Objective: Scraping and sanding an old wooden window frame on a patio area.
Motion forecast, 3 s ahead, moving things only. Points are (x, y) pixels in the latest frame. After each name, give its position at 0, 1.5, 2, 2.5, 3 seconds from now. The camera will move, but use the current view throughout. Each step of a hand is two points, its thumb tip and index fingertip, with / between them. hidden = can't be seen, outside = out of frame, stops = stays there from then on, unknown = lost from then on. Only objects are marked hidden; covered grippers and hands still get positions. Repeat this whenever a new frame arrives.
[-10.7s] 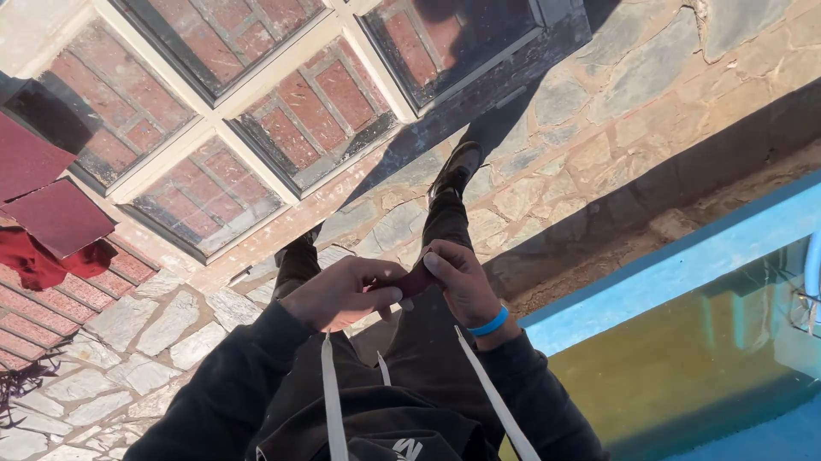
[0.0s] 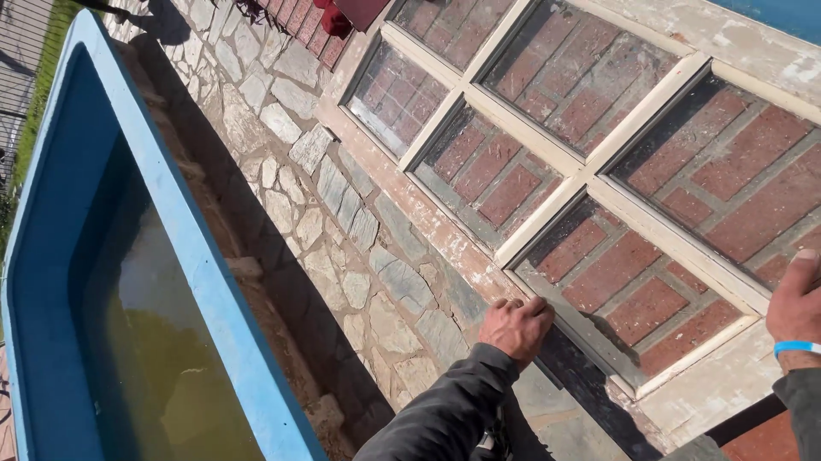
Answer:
right hand: (795, 273)/(795, 278) outside outside outside outside

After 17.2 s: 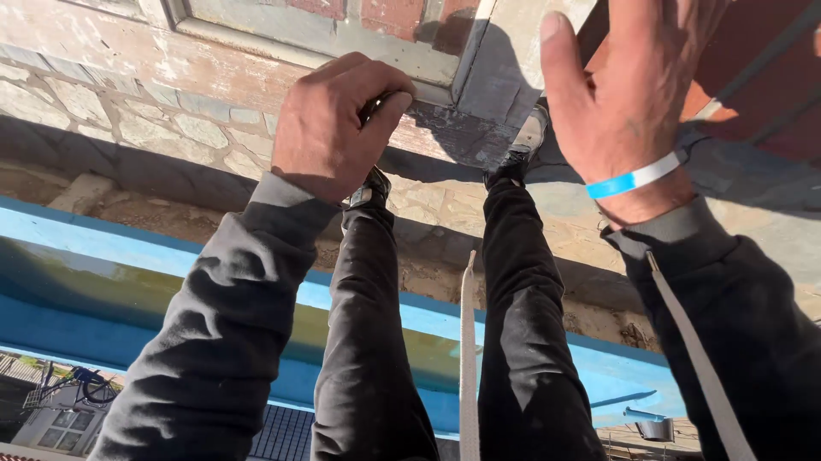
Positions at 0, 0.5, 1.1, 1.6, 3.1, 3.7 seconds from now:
narrow maroon sandpaper strip: (371, 110) (312, 213) (360, 54) outside outside outside
left hand: (402, 102)/(401, 93) (357, 178)/(367, 203) (427, 71)/(438, 68) (405, 72)/(405, 61) (393, 73)/(398, 68) (399, 79)/(405, 78)
right hand: (567, 39)/outside (361, 220)/(387, 214) (338, 169)/(373, 169) (306, 127)/(327, 103) (303, 130)/(314, 76) (316, 136)/(332, 87)

